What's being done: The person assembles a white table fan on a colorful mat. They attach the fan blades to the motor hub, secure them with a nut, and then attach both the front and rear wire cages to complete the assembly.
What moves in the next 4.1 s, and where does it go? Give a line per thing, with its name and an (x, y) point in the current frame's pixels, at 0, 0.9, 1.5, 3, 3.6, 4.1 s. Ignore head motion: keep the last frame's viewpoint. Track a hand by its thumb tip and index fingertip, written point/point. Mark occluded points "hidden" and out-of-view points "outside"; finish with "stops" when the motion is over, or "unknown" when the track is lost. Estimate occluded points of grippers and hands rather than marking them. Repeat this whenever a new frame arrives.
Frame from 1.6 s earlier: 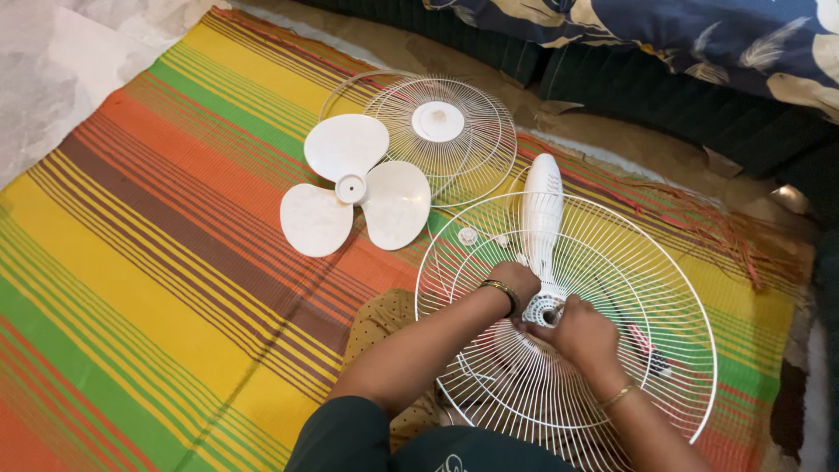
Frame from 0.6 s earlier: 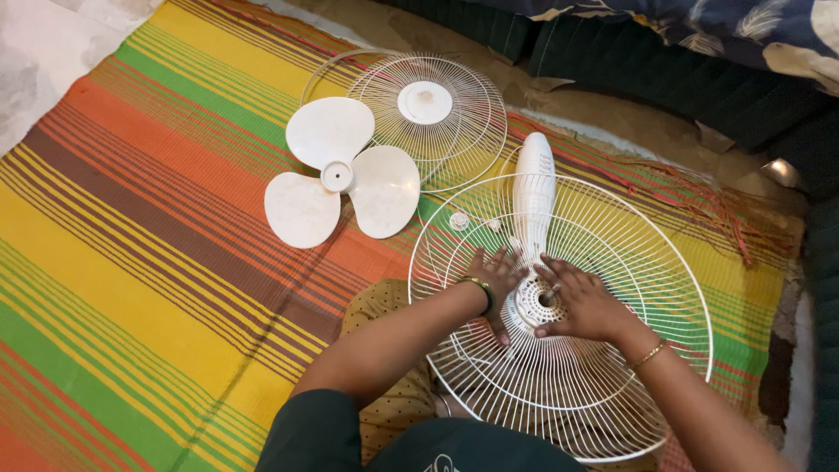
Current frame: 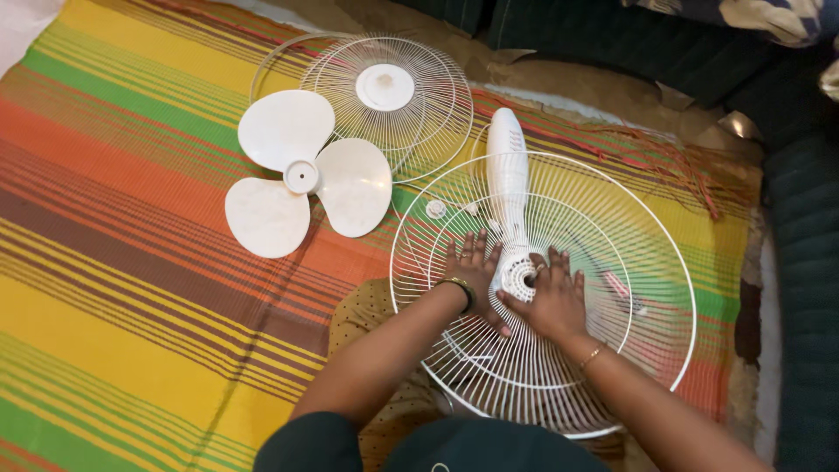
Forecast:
white fan body with rear wire cage: (524, 278) (522, 280) (505, 276) (516, 300) (515, 296) (510, 296)
left hand: (505, 337)/(498, 240) (512, 345)/(489, 254) (494, 339)/(464, 254) (499, 360)/(476, 270) (501, 362)/(480, 273) (502, 362)/(478, 280)
right hand: (499, 296)/(537, 253) (495, 292)/(555, 278) (495, 310)/(523, 253) (484, 321)/(544, 289) (494, 322)/(535, 272) (485, 314)/(535, 276)

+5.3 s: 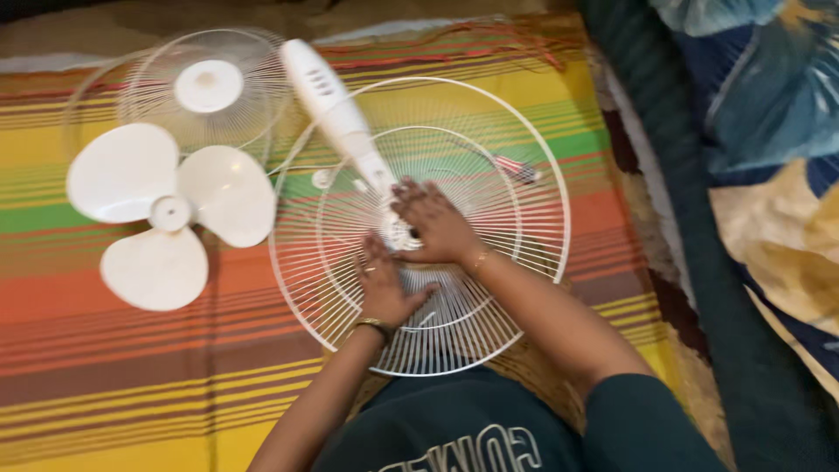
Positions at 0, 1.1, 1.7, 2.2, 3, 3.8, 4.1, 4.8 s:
white three-blade fan propeller: (169, 212) (169, 212) (169, 212) (169, 212) (169, 212) (153, 234) (141, 231) (387, 211)
white fan body with rear wire cage: (410, 231) (408, 230) (414, 228) (414, 229) (414, 227) (413, 219) (415, 213) (421, 232)
left hand: (434, 288)/(376, 238) (564, 348)/(575, 322) (562, 348)/(557, 282) (502, 283)/(490, 230) (234, 246)/(231, 243) (160, 288)/(179, 283) (140, 285)/(152, 293) (311, 273)/(321, 277)
right hand: (397, 255)/(394, 202) (392, 249)/(400, 200) (395, 250)/(407, 196) (400, 250)/(407, 198) (398, 242)/(408, 194) (400, 237)/(407, 194) (402, 231)/(408, 190) (533, 149)/(486, 150)

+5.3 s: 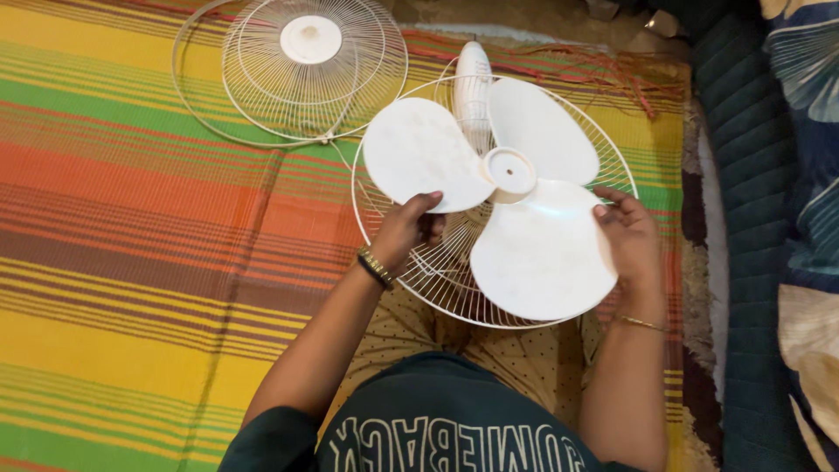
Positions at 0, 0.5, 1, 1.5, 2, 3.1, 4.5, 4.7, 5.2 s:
white three-blade fan propeller: (509, 172) (511, 173) (520, 152) (519, 155) (504, 164) (515, 157) (506, 160) stops
left hand: (434, 196)/(438, 211) (439, 196)/(444, 211) (454, 143)/(465, 150) (433, 153)/(456, 170) (422, 182)/(425, 199) (416, 141)/(415, 136) (413, 175)/(412, 166) (416, 186)/(415, 177) (415, 227)/(411, 208)
right hand: (594, 209)/(595, 190) (594, 206)/(594, 194) (614, 182)/(604, 173) (605, 188)/(599, 177) (588, 201)/(586, 188) (626, 174)/(602, 168) (607, 186)/(595, 173) (604, 191)/(594, 177) (623, 202)/(622, 182)

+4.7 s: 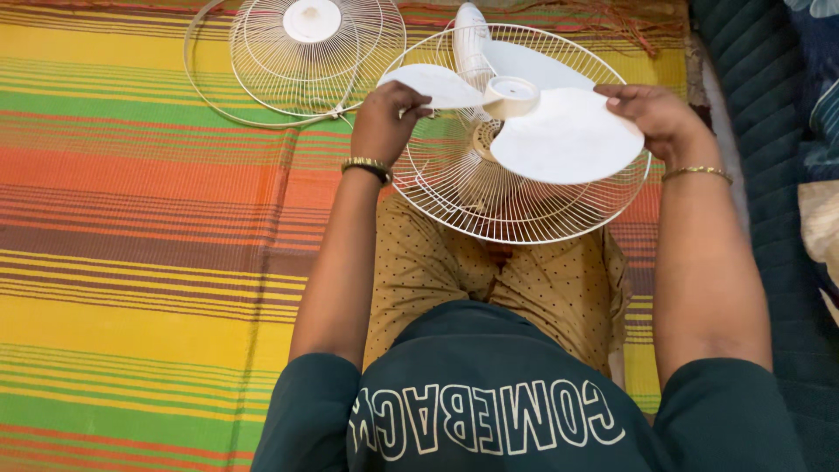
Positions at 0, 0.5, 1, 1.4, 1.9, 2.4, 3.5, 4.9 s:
white three-blade fan propeller: (511, 94) (512, 92) (513, 103) (512, 95) (524, 85) (509, 107) (525, 94) (511, 118)
white fan body with rear wire cage: (501, 139) (501, 139) (513, 127) (512, 121) (519, 98) (519, 98) (527, 103) (519, 120)
left hand: (427, 113)/(425, 104) (430, 153)/(425, 136) (407, 120)/(381, 90) (385, 115)/(357, 98) (377, 123)/(366, 115) (395, 97)/(410, 100) (387, 96)/(397, 102) (398, 117)/(395, 102)
right hand: (606, 104)/(595, 95) (625, 107)/(623, 91) (600, 157)/(588, 176) (564, 189)/(545, 181) (559, 149)/(571, 122) (587, 117)/(587, 101) (544, 105)/(553, 85) (461, 76)/(479, 82)

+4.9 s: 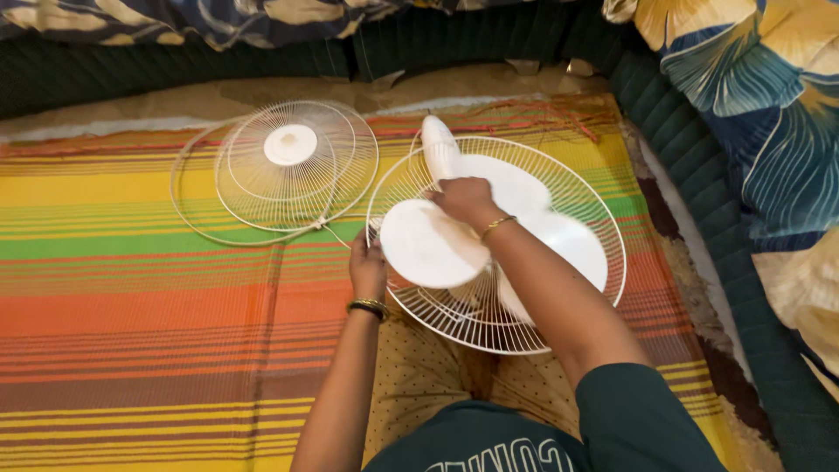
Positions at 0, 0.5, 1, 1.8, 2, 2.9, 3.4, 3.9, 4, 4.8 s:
white fan body with rear wire cage: (488, 241) (489, 237) (490, 237) (480, 243) (481, 240) (487, 227) (488, 224) (480, 229) (484, 232) (479, 217)
left hand: (375, 238)/(371, 223) (374, 243)/(368, 231) (373, 246)/(364, 237) (365, 257)/(355, 248) (368, 261)/(352, 250) (361, 258)/(357, 246) (367, 260)/(361, 247) (353, 267)/(352, 256) (356, 266)/(355, 255) (409, 224)/(401, 223)
right hand: (429, 196)/(446, 196) (550, 208)/(572, 209) (467, 261)/(482, 263) (479, 223)/(481, 224) (482, 220)/(485, 219) (377, 250)/(375, 230) (475, 191)/(507, 190) (492, 299)/(487, 300) (465, 319)/(445, 300) (527, 269)/(523, 240)

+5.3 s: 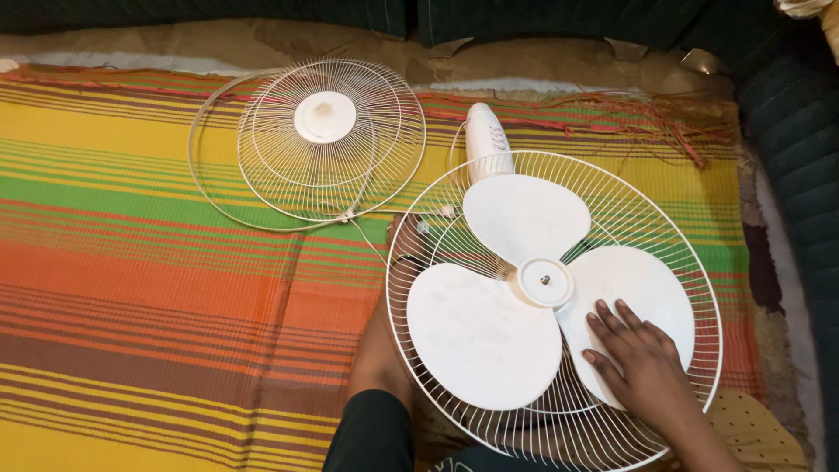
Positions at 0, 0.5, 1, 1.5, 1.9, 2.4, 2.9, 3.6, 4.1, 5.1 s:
white three-blade fan propeller: (544, 281) (532, 278) (522, 284) (525, 279) (541, 281) (516, 276) (523, 282) (537, 288) (540, 290) (530, 290)
small white blade cap nut: (422, 226) (329, 231) (527, 271) (525, 263) (506, 243) (502, 246) (501, 253) (529, 280) (542, 289) (539, 290)
left hand: (444, 273)/(433, 263) (340, 235)/(318, 222) (539, 282)/(534, 256) (531, 273)/(522, 247) (513, 256)/(500, 230) (508, 258)/(497, 230) (507, 264)/(496, 236) (534, 290)/(535, 268) (536, 299)/(549, 258) (502, 290)/(512, 244)
right hand: (588, 356)/(592, 317) (575, 355)/(579, 315) (624, 293)/(634, 257) (642, 281)/(643, 291) (609, 285)/(615, 283) (514, 277)/(527, 272) (530, 283)/(527, 276) (587, 292)/(583, 278) (580, 295)/(578, 285) (597, 283)/(592, 283)

